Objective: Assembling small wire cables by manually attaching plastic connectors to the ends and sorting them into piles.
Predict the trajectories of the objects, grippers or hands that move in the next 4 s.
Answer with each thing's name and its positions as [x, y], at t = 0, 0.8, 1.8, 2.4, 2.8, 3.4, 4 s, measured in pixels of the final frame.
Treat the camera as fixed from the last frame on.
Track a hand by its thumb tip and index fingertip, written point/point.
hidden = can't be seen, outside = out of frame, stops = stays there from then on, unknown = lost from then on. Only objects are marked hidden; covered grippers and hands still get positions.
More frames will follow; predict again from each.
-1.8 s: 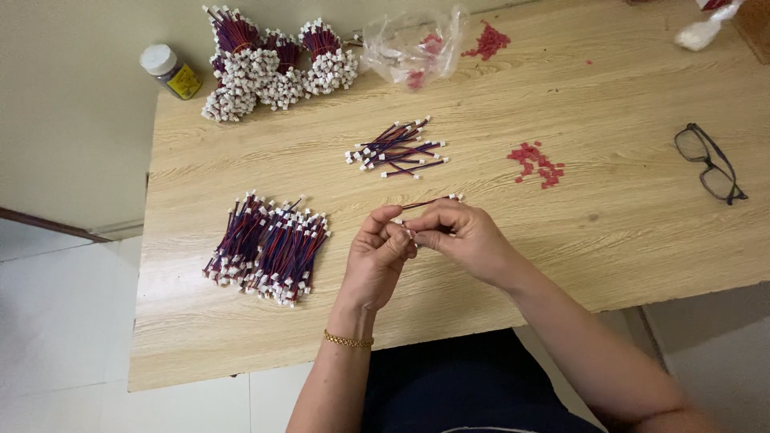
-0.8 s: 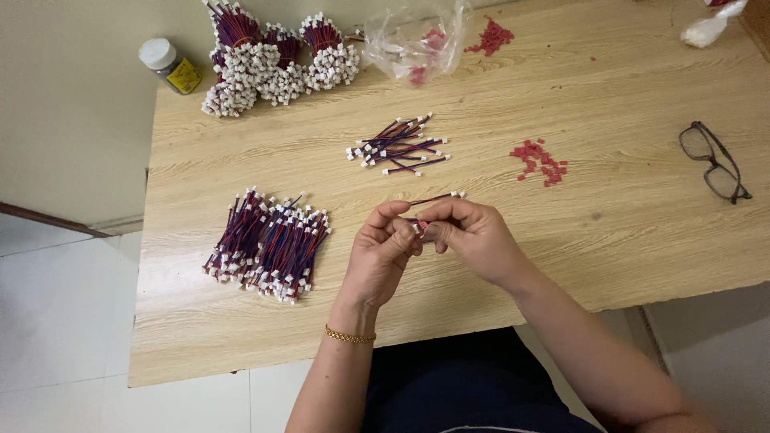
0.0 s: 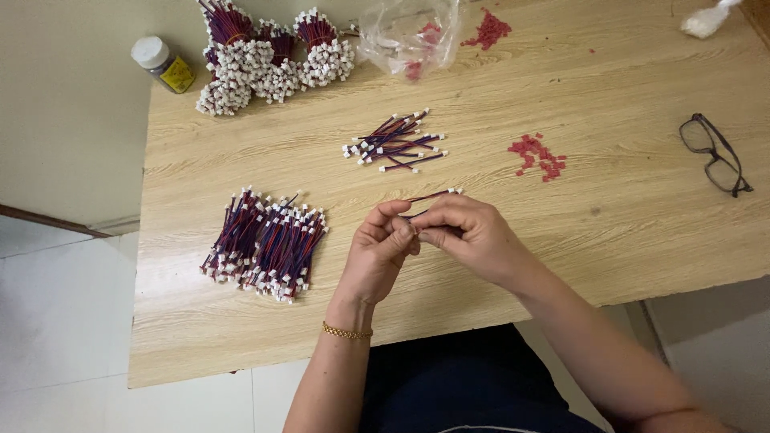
red and blue cable with white connectors: [421, 226] [425, 226] [425, 226] [423, 232] [442, 230] [450, 229] [450, 229]
left hand: [409, 228]/[405, 207] [416, 228]/[413, 206] [411, 227]/[409, 205] [413, 234]/[408, 209] [414, 246]/[413, 224] [393, 195]/[387, 187] [388, 173]/[381, 167]
right hand: [416, 233]/[412, 224] [417, 237]/[417, 226] [420, 233]/[418, 224] [420, 240]/[416, 232] [416, 244]/[412, 239] [515, 178]/[519, 167] [505, 162]/[510, 162]

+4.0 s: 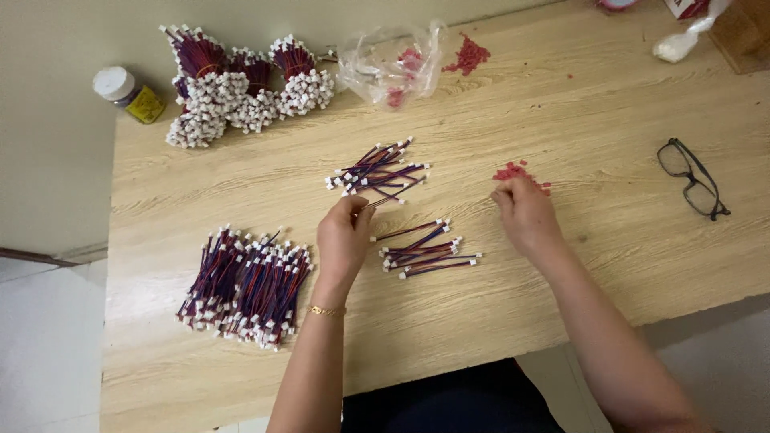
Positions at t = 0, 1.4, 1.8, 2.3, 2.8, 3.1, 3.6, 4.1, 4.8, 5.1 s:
red and blue cable with white connectors: [397, 194] [421, 265] [411, 269] [412, 272] [410, 267] [407, 253] hidden hidden hidden hidden
red and blue cable with white connectors: hidden hidden hidden hidden hidden hidden [378, 186] [379, 218] [414, 228] [440, 244]
left hand: [375, 211]/[369, 204] [396, 269]/[389, 249] [393, 268]/[386, 250] [395, 277]/[390, 255] [397, 273]/[396, 259] [397, 257]/[391, 238] [352, 199]/[348, 192] [347, 229]/[353, 223] [386, 259]/[382, 246] [382, 260]/[386, 248]
right hand: [494, 196]/[498, 196] [402, 281]/[398, 262] [398, 283]/[396, 275] [401, 286]/[401, 280] [398, 280]/[397, 275] [396, 259]/[394, 253] [524, 218]/[530, 206] [530, 208]/[533, 207] [412, 275]/[406, 255] [401, 275]/[397, 268]

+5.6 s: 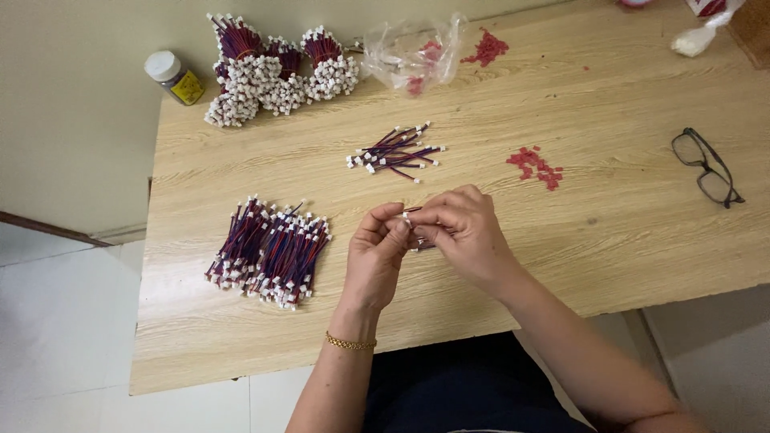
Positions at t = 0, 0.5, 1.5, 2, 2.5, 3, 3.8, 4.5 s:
red and blue cable with white connectors: [428, 219] [428, 221] [434, 227] [435, 225] [446, 227] hidden hidden hidden
red and blue cable with white connectors: hidden hidden hidden hidden hidden [389, 138] [393, 188] [450, 202]
left hand: [403, 224]/[399, 208] [404, 226]/[402, 211] [417, 240]/[416, 221] [414, 238]/[410, 216] [380, 183]/[378, 171] [368, 144]/[368, 138] [371, 201]/[369, 197] [402, 219]/[403, 211]
right hand: [413, 226]/[409, 221] [412, 230]/[411, 221] [417, 247]/[419, 238] [415, 237]/[411, 232] [422, 216]/[418, 210] [561, 196]/[557, 187] [533, 199]/[538, 198] [457, 217]/[453, 211]

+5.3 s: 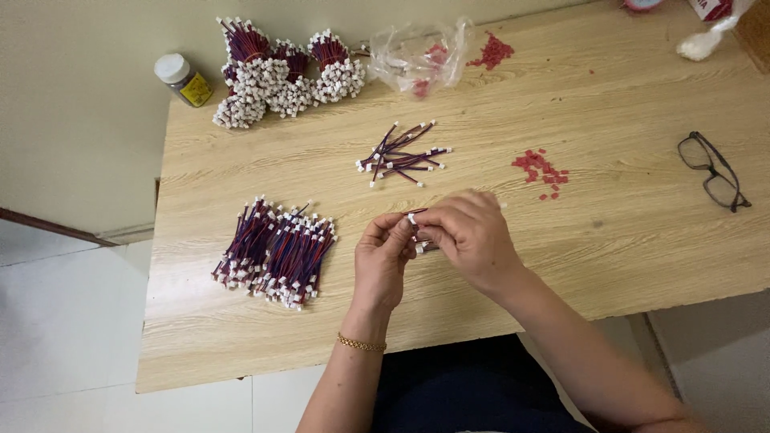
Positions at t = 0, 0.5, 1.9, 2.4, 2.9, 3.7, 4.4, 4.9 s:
red and blue cable with white connectors: [448, 216] [433, 227] [439, 239] [451, 230] hidden hidden hidden hidden
red and blue cable with white connectors: [384, 141] [384, 141] [384, 141] [384, 141] [381, 132] [438, 204] [454, 204] [447, 217]
left hand: [407, 221]/[404, 218] [405, 227]/[398, 215] [415, 247]/[410, 226] [396, 203]/[386, 191] [366, 169]/[365, 164] [389, 219]/[394, 214] [407, 225]/[406, 212] [412, 232]/[408, 215]
right hand: [419, 224]/[416, 218] [413, 235]/[411, 229] [417, 253]/[418, 245] [415, 223]/[412, 216] [555, 205]/[554, 194] [542, 188]/[540, 187] [423, 240]/[420, 225] [418, 233]/[416, 232]

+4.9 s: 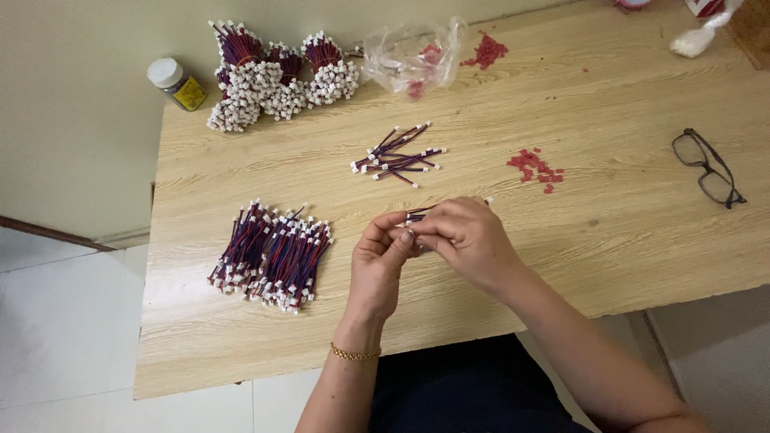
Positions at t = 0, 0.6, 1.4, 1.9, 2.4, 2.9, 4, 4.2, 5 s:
red and blue cable with white connectors: [443, 218] [437, 228] [432, 232] [436, 234] [437, 232] [435, 235] [431, 238] [433, 223] [431, 232]
left hand: [408, 233]/[404, 216] [413, 237]/[408, 218] [413, 236]/[410, 217] [417, 241]/[413, 224] [418, 238]/[415, 222] [411, 241]/[407, 224] [417, 252]/[419, 228] [405, 234]/[402, 212] [410, 237]/[405, 216]
right hand: [414, 235]/[412, 233] [418, 239]/[418, 235] [420, 238]/[417, 229] [420, 247]/[421, 236] [422, 241]/[424, 233] [419, 242]/[417, 236] [416, 253]/[419, 242] [410, 236]/[410, 228] [414, 239]/[410, 233]

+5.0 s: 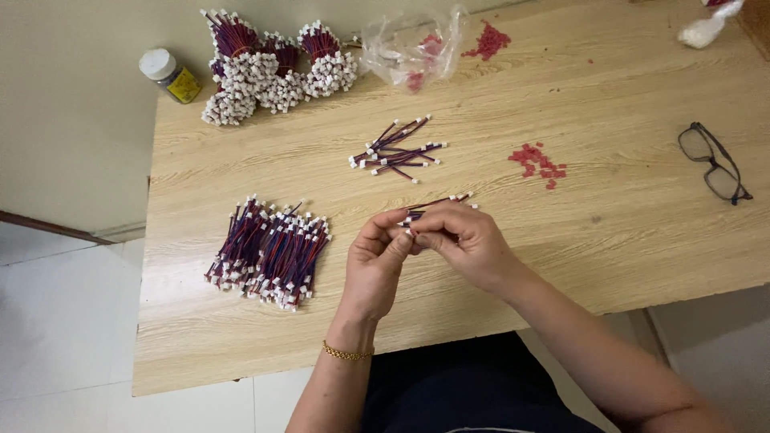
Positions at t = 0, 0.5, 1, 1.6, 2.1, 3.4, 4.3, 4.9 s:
red and blue cable with white connectors: hidden hidden hidden hidden hidden [388, 154] [390, 170] [441, 190]
left hand: [409, 234]/[404, 212] [408, 238]/[404, 215] [412, 242]/[408, 218] [414, 238]/[409, 217] [414, 242]/[411, 220] [361, 165]/[359, 158] [363, 187]/[361, 183] [401, 212]/[398, 200]
right hand: [413, 237]/[409, 231] [416, 238]/[410, 227] [416, 242]/[412, 237] [418, 241]/[415, 233] [418, 243]/[410, 236] [505, 184]/[503, 181] [547, 183]/[551, 184] [423, 227]/[422, 208]

